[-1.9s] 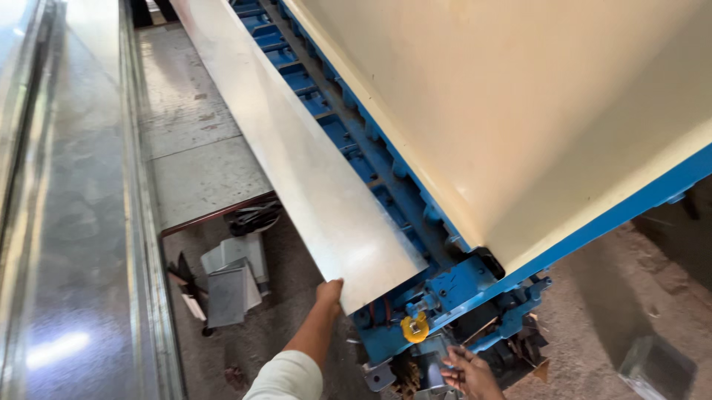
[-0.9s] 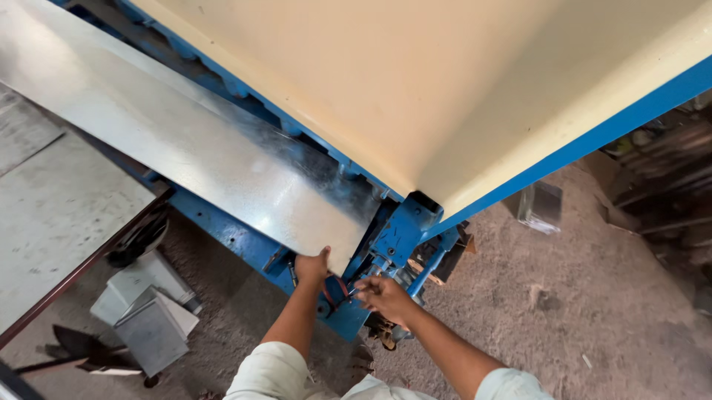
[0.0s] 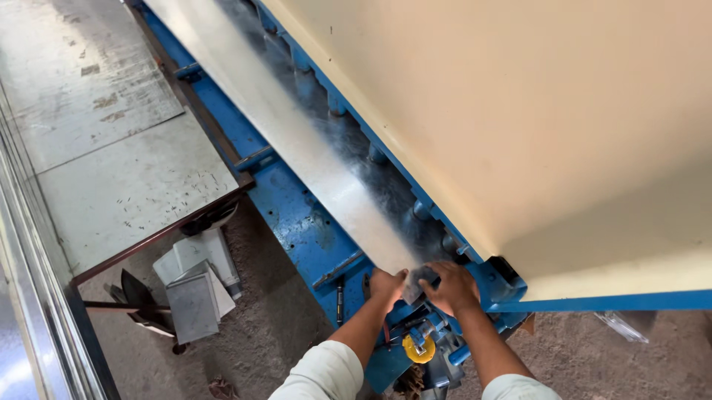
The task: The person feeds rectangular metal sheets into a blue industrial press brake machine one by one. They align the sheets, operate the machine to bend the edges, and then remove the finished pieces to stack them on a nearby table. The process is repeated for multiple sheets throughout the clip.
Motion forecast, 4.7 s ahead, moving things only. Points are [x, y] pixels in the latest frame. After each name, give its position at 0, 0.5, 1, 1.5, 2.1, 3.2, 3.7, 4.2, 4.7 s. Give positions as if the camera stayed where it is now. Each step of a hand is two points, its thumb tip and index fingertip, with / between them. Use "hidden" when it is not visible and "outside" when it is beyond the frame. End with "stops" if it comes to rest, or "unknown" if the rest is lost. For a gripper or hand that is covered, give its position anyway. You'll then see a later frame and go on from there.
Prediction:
long galvanized metal sheet: [311, 144] [315, 143] [343, 144] [343, 145] [348, 155] [336, 153] [327, 138] [337, 146] [339, 144]
left hand: [408, 270]/[394, 271] [410, 265]/[392, 266] [411, 261]/[401, 258] [412, 265]/[399, 258] [389, 271]/[381, 267] [389, 276]/[386, 278] [383, 280]/[379, 288] stops
right hand: [422, 282]/[431, 264] [419, 282]/[428, 263] [420, 291]/[426, 274] [428, 292]/[435, 274] [429, 286]/[436, 273] [421, 288]/[431, 267] [424, 291]/[431, 282] [381, 298]/[400, 268] [383, 304]/[400, 271]

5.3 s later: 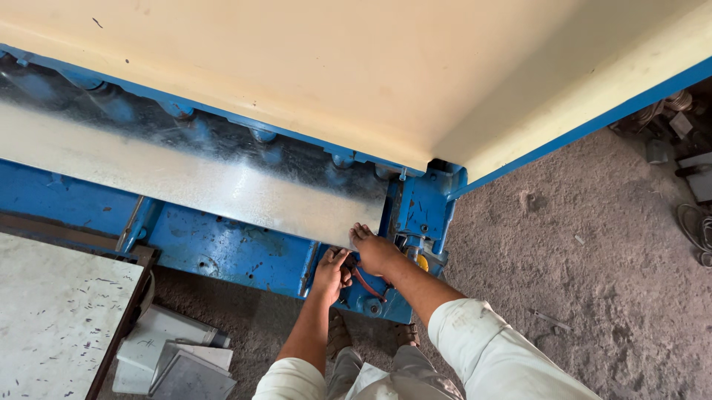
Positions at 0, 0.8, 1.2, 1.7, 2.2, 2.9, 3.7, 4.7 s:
long galvanized metal sheet: [195, 167] [193, 165] [193, 163] [189, 163] [181, 160] [139, 229] outside outside
left hand: [344, 248]/[348, 252] [345, 249]/[348, 252] [346, 249]/[348, 252] [345, 249]/[348, 253] [346, 243]/[345, 253] [327, 288]/[312, 279] outside outside
right hand: [362, 265]/[353, 229] [363, 266]/[353, 228] [362, 266]/[354, 229] [361, 266]/[353, 229] [360, 271]/[352, 240] [409, 314]/[400, 290] [318, 386]/[304, 374] outside

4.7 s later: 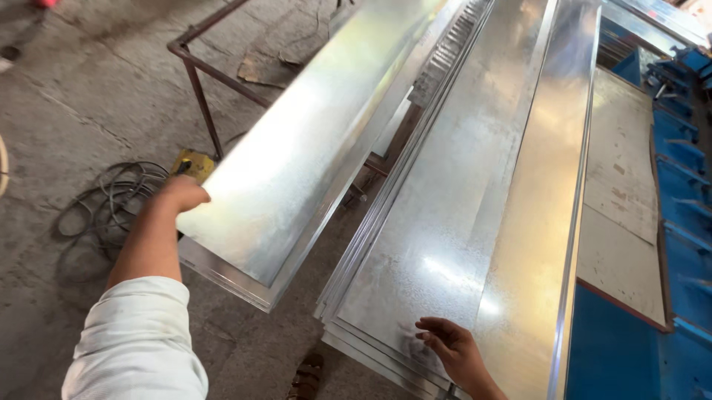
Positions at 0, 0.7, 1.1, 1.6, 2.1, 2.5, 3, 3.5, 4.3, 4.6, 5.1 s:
long galvanized metal sheet: [317, 133] [292, 159] [302, 166] [302, 143] stops
long galvanized metal sheet: [545, 200] [545, 200] [545, 200] [501, 241] [524, 245] [556, 246] [552, 264] [563, 255] [634, 293] [653, 328] [644, 320]
left hand: [209, 198]/[198, 190] [210, 212]/[176, 199] [225, 249]/[195, 232] [408, 346]/[404, 340] outside/[486, 398] outside/[460, 393] [479, 387]/[455, 380] [479, 359]/[469, 357] [589, 378]/[547, 340] outside/[529, 391] outside
right hand: [428, 334]/[422, 322] [398, 335]/[400, 299] [399, 335]/[401, 305] [524, 387]/[529, 380] [522, 392]/[528, 371] [557, 385]/[555, 381] outside outside [577, 383]/[566, 368] [613, 394]/[613, 383] [568, 399]/[569, 394]

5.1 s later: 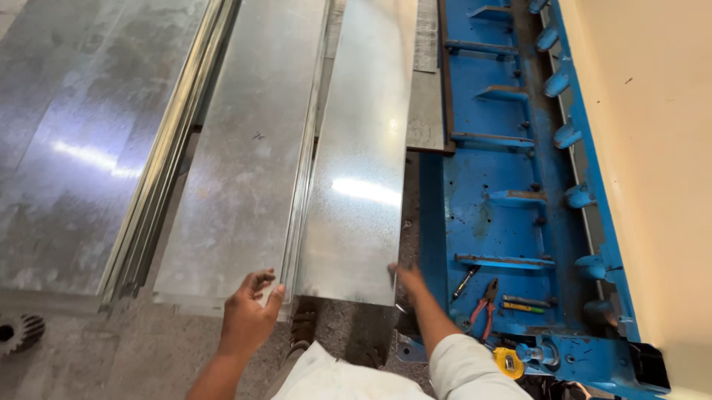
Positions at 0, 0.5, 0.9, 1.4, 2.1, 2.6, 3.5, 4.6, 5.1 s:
long galvanized metal sheet: [362, 150] [400, 155] [409, 166] [402, 133] [474, 153] [522, 144] [593, 153] [587, 143] [564, 112]
left hand: [280, 287]/[271, 273] [324, 289]/[320, 282] [348, 275]/[344, 273] [361, 263]/[378, 279] [436, 268]/[428, 271] [469, 274]/[459, 271] [494, 271]/[484, 274] [495, 266]/[484, 269] [498, 288]/[491, 288]
right hand: [389, 261]/[403, 260] [431, 265]/[448, 252] [349, 279]/[362, 278] [375, 250]/[380, 251] [543, 277]/[567, 269] [528, 312]/[531, 309] [499, 299]/[521, 280] [508, 300]/[521, 276] [507, 299]/[518, 283]

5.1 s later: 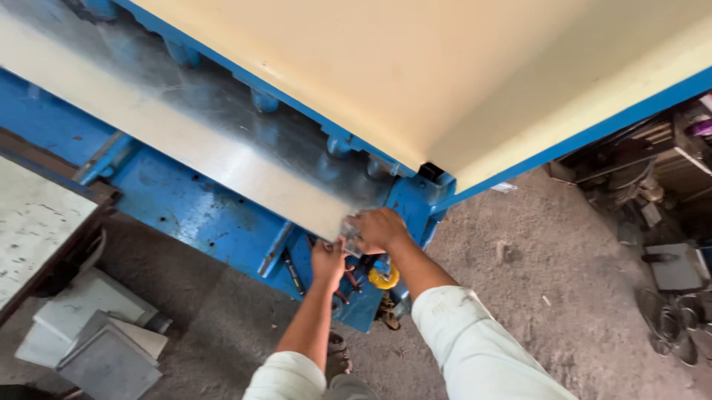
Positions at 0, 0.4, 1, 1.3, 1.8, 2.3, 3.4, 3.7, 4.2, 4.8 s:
long galvanized metal sheet: [200, 128] [206, 123] [236, 131] [235, 141] [220, 129] [202, 131] [198, 130] [195, 130] [194, 134] [174, 201]
left hand: [343, 235]/[339, 238] [322, 225]/[320, 233] [329, 223]/[327, 227] [329, 232]/[327, 236] [329, 231]/[329, 240] [328, 234]/[330, 240] [328, 240]/[330, 244] [328, 240]/[329, 245] [330, 239]/[331, 243] [291, 310]/[291, 304]
right hand: [361, 246]/[349, 222] [355, 239]/[348, 217] [351, 239]/[347, 214] [352, 241]/[349, 215] [353, 245]/[357, 225] [352, 243]/[353, 216] [354, 247]/[355, 218] [352, 247]/[355, 219] [353, 246]/[355, 219] [350, 248]/[348, 207]

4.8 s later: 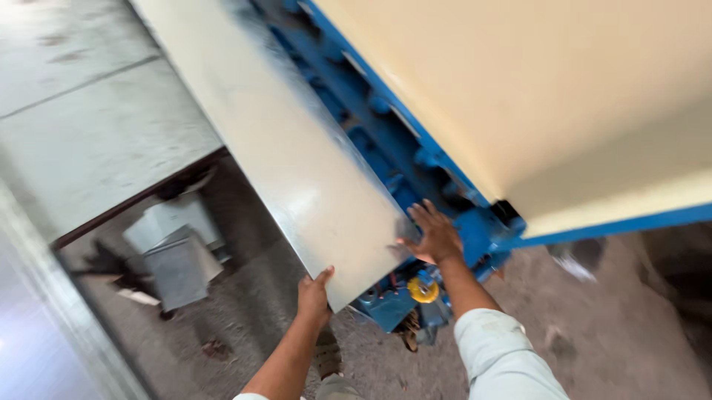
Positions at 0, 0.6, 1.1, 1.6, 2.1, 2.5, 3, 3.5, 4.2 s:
long galvanized metal sheet: [284, 144] [57, 246] outside outside outside outside outside outside outside
left hand: [330, 268]/[331, 264] [173, 375]/[178, 363] outside outside outside outside outside outside outside
right hand: [398, 241]/[410, 206] [316, 253]/[317, 245] [173, 305]/[178, 296] outside outside outside outside outside outside

